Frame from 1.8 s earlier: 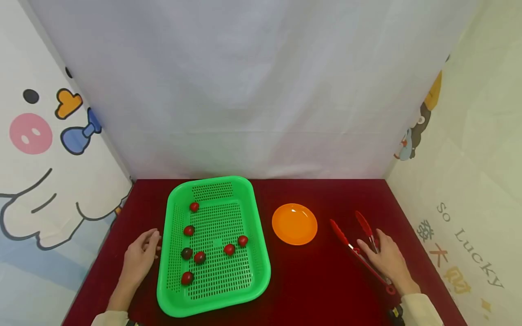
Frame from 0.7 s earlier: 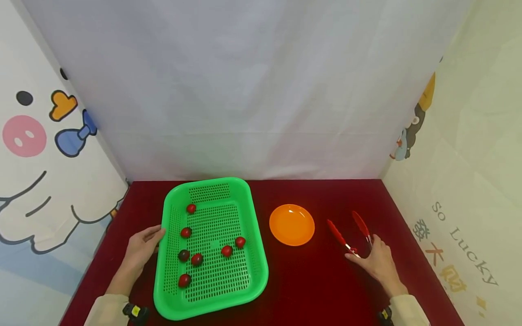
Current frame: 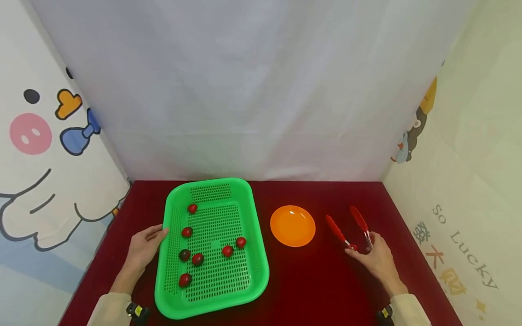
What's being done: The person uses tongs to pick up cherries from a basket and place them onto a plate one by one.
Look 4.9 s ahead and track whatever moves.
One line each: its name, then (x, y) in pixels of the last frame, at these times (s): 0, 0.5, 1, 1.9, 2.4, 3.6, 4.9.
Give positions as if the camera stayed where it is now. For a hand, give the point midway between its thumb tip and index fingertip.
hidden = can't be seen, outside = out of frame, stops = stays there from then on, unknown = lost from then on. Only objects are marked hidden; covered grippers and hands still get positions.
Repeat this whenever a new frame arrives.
red kitchen tongs: (360, 246) (357, 240) (354, 234) (335, 223) (320, 223) (283, 223) (263, 238)
right hand: (349, 237) (348, 227) (343, 222) (322, 216) (309, 215) (274, 223) (253, 239)

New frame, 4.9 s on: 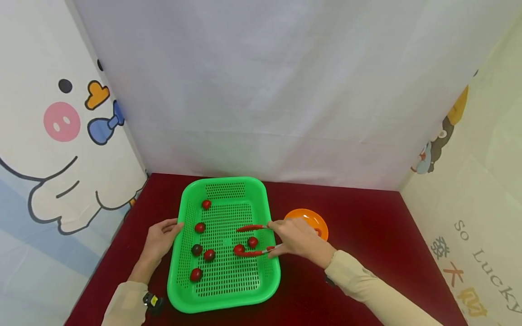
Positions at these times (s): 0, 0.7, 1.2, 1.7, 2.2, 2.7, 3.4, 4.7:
red kitchen tongs: (276, 239) (272, 241) (270, 242) (271, 241) (276, 237) (284, 233) (298, 230) (326, 239)
red cherry: (239, 249) (239, 249) (239, 249) (237, 246) (239, 237) (245, 227) (261, 216) (294, 220)
right hand: (265, 240) (262, 242) (263, 245) (262, 243) (267, 239) (274, 232) (289, 230) (316, 235)

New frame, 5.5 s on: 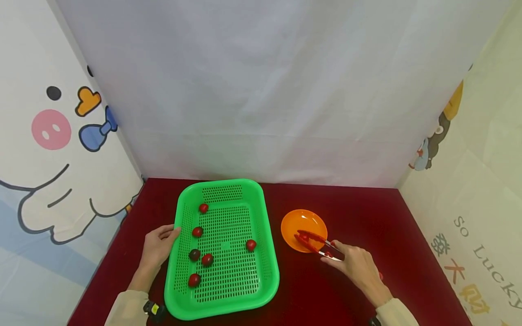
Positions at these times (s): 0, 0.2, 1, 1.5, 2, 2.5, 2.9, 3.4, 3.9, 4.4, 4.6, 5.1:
red kitchen tongs: (331, 252) (331, 252) (330, 250) (325, 244) (318, 234) (311, 229) (302, 228) (291, 230) (283, 233) (279, 235) (277, 236) (273, 237)
right hand: (320, 247) (320, 248) (320, 247) (315, 240) (308, 233) (301, 227) (293, 228) (282, 230) (274, 232) (269, 235) (268, 238) (267, 242)

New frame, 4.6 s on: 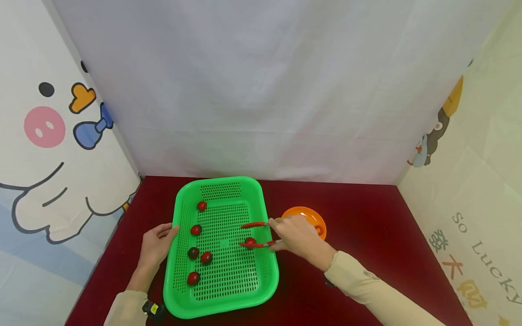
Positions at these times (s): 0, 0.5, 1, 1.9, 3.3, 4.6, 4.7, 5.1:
red kitchen tongs: (277, 234) (272, 235) (269, 236) (272, 237) (283, 229) (318, 230) (320, 231) (327, 236)
red cherry: (250, 242) (250, 242) (250, 242) (246, 238) (250, 215) (289, 207) (292, 208) (300, 214)
right hand: (268, 236) (266, 240) (265, 240) (265, 240) (276, 229) (309, 227) (309, 228) (318, 232)

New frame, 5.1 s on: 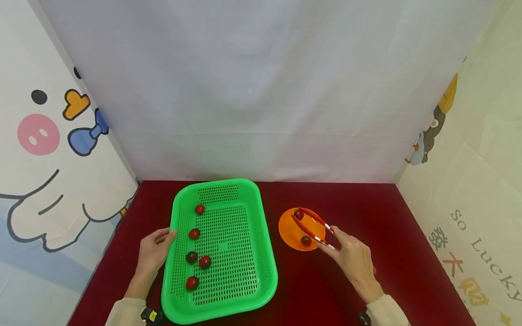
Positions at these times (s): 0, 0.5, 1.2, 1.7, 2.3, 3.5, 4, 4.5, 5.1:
red kitchen tongs: (326, 236) (334, 241) (339, 245) (338, 245) (335, 241) (319, 231) (311, 226) (299, 224) (286, 228)
red cherry: (299, 215) (306, 220) (313, 225) stops
right hand: (317, 233) (324, 238) (328, 239) (327, 239) (326, 236) (310, 228) (300, 222) (289, 221) (276, 226)

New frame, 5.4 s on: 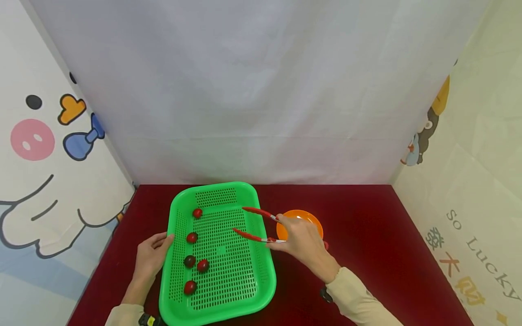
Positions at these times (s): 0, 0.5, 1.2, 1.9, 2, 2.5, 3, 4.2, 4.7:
red kitchen tongs: (277, 232) (266, 236) (256, 246) (247, 253) (246, 254) (241, 258) (237, 259) (244, 258) (250, 255)
red cherry: (203, 265) (203, 265) (203, 265) (203, 265) (203, 265) (203, 265) (203, 265) (208, 261) (211, 256)
right hand: (268, 230) (257, 236) (246, 245) (238, 254) (238, 256) (235, 260) (232, 262) (239, 260) (243, 257)

